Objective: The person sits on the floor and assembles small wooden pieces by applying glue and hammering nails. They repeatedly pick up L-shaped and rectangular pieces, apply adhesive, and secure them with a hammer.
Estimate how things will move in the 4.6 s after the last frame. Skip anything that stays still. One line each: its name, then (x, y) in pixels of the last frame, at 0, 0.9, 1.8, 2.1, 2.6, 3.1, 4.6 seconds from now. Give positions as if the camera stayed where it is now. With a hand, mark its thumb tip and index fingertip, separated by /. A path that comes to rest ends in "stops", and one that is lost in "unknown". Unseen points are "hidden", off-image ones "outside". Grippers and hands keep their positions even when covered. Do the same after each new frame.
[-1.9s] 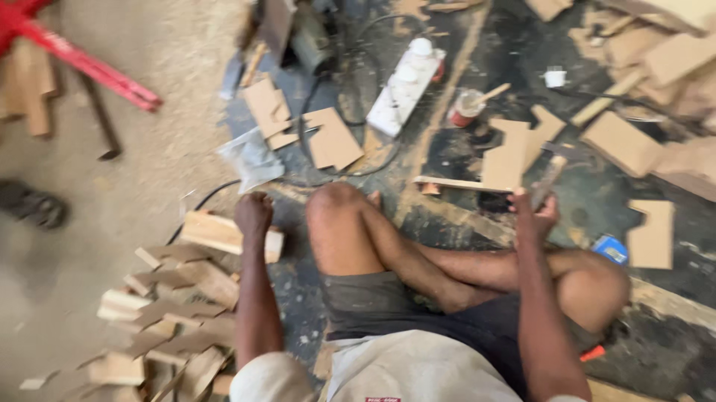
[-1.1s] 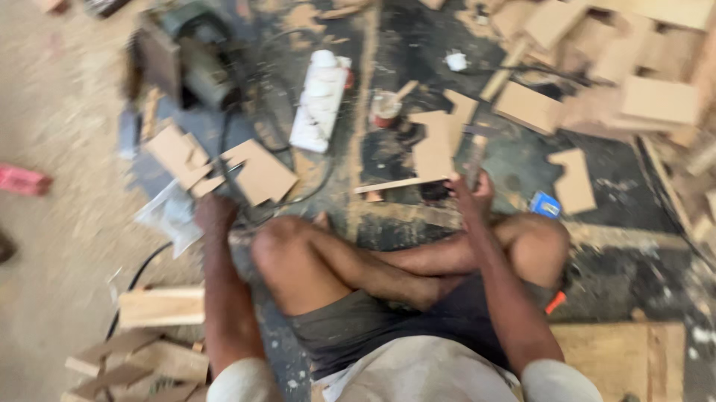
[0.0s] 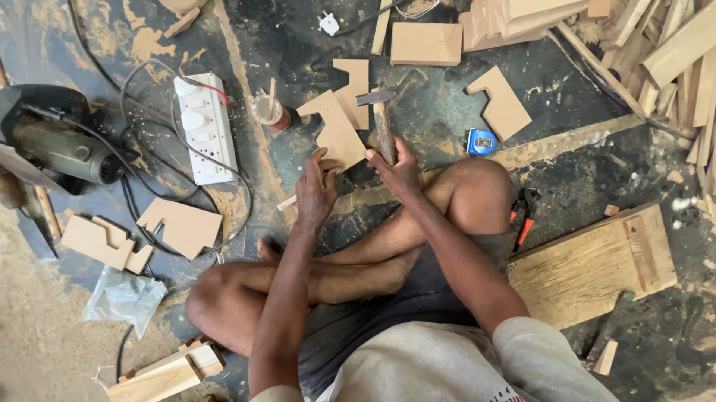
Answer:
hammer with wooden handle: (381, 123) (382, 124) (388, 140) (389, 166) (394, 171) (385, 172) (399, 169)
wooden board assembly with notched side: (333, 156) (335, 157) (341, 154) (345, 153) stops
left hand: (333, 168)/(323, 149) (333, 162)/(326, 151) (346, 166)/(334, 153) (351, 169)/(341, 150) stops
right hand: (369, 151)/(378, 143) (368, 153)/(377, 140) (382, 168)/(399, 141) (404, 193)/(399, 163) (403, 193)/(402, 163) (401, 197)/(395, 166) (406, 189)/(412, 160)

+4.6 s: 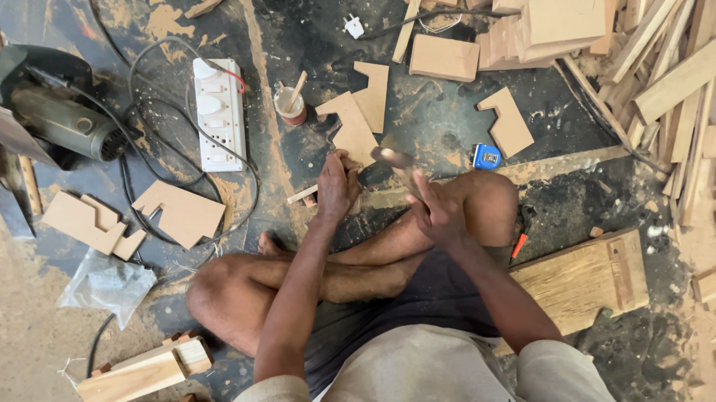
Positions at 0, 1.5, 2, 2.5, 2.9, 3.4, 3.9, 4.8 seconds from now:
hammer with wooden handle: (405, 175) (392, 128) (392, 129) (392, 129) (400, 168) (411, 183) (386, 176) (412, 177)
left hand: (351, 169)/(346, 155) (357, 177)/(331, 128) (355, 177)/(333, 127) stops
right hand: (409, 195)/(419, 167) (375, 155)/(405, 116) (376, 156)/(404, 119) (378, 155)/(404, 121) (408, 193)/(415, 163) (411, 200)/(421, 173) (400, 205)/(398, 175) (416, 198)/(425, 170)

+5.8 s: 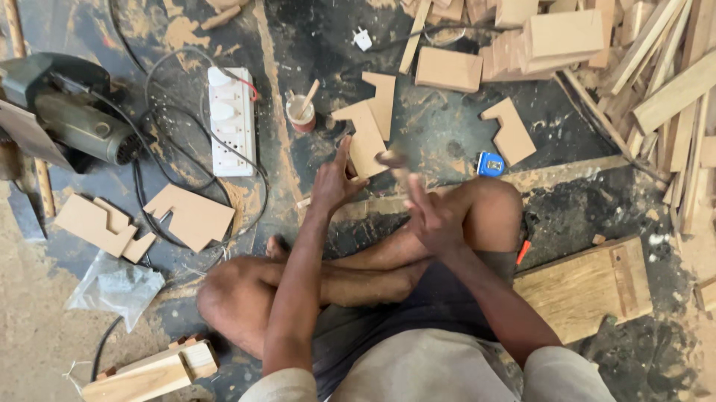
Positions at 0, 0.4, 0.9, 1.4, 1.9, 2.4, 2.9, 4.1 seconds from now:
hammer with wooden handle: (403, 179) (415, 184) (391, 183) (410, 183) (396, 179) (431, 156) (410, 170) (410, 170)
wooden board assembly with notched side: (362, 157) (362, 158) (363, 157) (363, 158) (363, 157) (358, 153) (373, 194) (345, 170)
left hand: (364, 182)/(344, 134) (363, 184)/(344, 136) (363, 183)/(345, 134) (364, 185)/(347, 135) (364, 183)/(347, 134) (358, 181)/(334, 134) (362, 187)/(348, 156) (320, 197)/(313, 184)
right hand: (412, 204)/(416, 176) (418, 203)/(426, 178) (402, 209)/(400, 180) (410, 200)/(421, 175) (404, 207)/(408, 190) (428, 175)/(453, 149) (386, 206)/(386, 184) (369, 174)/(352, 170)

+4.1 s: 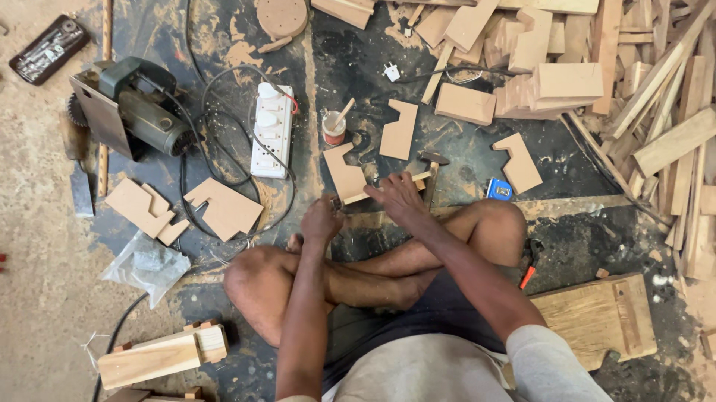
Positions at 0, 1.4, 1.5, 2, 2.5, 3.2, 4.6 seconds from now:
wooden board assembly with notched side: (364, 189) (376, 196) (376, 197) (377, 197) (374, 197) (371, 191) (372, 189)
thin wooden glue stick: (343, 112) (363, 119) (366, 116) (393, 115) (409, 158) (399, 198) (415, 200)
left hand: (337, 212)/(332, 200) (347, 201)/(340, 185) (347, 201)/(339, 186) (344, 206)/(338, 187) (353, 212)/(352, 202) (350, 208)/(350, 199) (348, 208)/(348, 200)
right hand: (386, 194)/(370, 189) (361, 119)/(367, 112) (366, 117)/(373, 112) (410, 102)/(415, 106) (439, 151)/(437, 151) (425, 190)/(427, 187) (437, 201)/(440, 196)

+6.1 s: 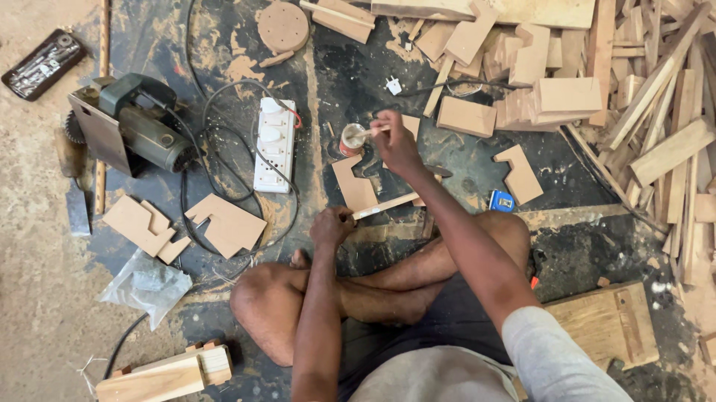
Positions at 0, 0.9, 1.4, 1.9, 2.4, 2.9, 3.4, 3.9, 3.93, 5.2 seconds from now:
left hand: (351, 220)/(350, 212) (349, 217)/(347, 210) (349, 217)/(348, 210) (348, 218)/(347, 211) (336, 221)/(347, 210) (337, 219)/(347, 209) (340, 217)/(345, 208) (339, 218)/(344, 210) (339, 218)/(344, 210) (336, 224)/(340, 216)
right hand: (372, 125)/(379, 109) (367, 244)/(378, 204) (360, 251)/(367, 208) (365, 251)/(375, 206) (356, 253)/(359, 210) (370, 218)/(380, 185) (356, 148)/(352, 136) (350, 153)/(364, 137) (351, 155)/(364, 137) (403, 144)/(419, 121)

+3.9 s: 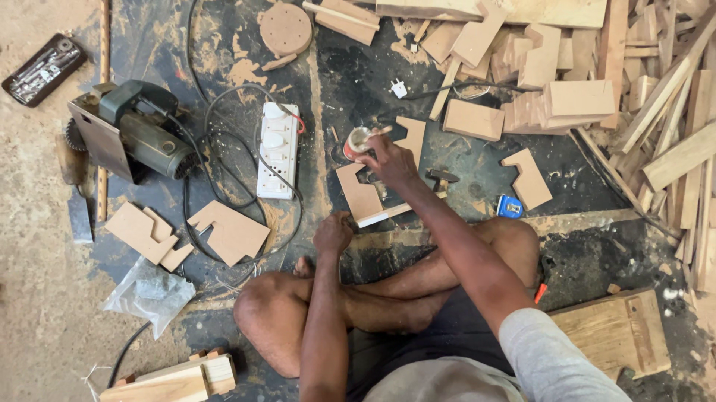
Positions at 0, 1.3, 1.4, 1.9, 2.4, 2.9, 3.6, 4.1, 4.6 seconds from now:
wooden board assembly with notched side: (373, 211) (375, 213) (374, 212) (427, 195) stops
L-shaped notched MDF piece: (412, 141) (420, 128) (416, 136) (388, 191) (340, 197) (351, 195) (363, 191) stops
thin wooden glue stick: (377, 134) (368, 140) (368, 140) (368, 140) (368, 140) (395, 133) (380, 122) stops
small red glue jar: (357, 144) (357, 144) (357, 144) (357, 144) (357, 144) (377, 132) (364, 128) stops
left hand: (343, 221)/(347, 213) (340, 226)/(344, 219) (339, 224)/(343, 216) (350, 204)/(352, 200) (323, 202)/(323, 198) (336, 206)/(336, 199) (346, 199)/(335, 182) (356, 213)/(349, 189) (356, 227)/(354, 208)
right hand: (355, 158)/(368, 140) (408, 147)/(424, 123) (421, 140)/(434, 115) (410, 200)/(419, 172) (355, 159)/(398, 105) (368, 139)/(421, 78) (378, 201)/(386, 158) (373, 198)/(382, 155) (371, 196)/(379, 156)

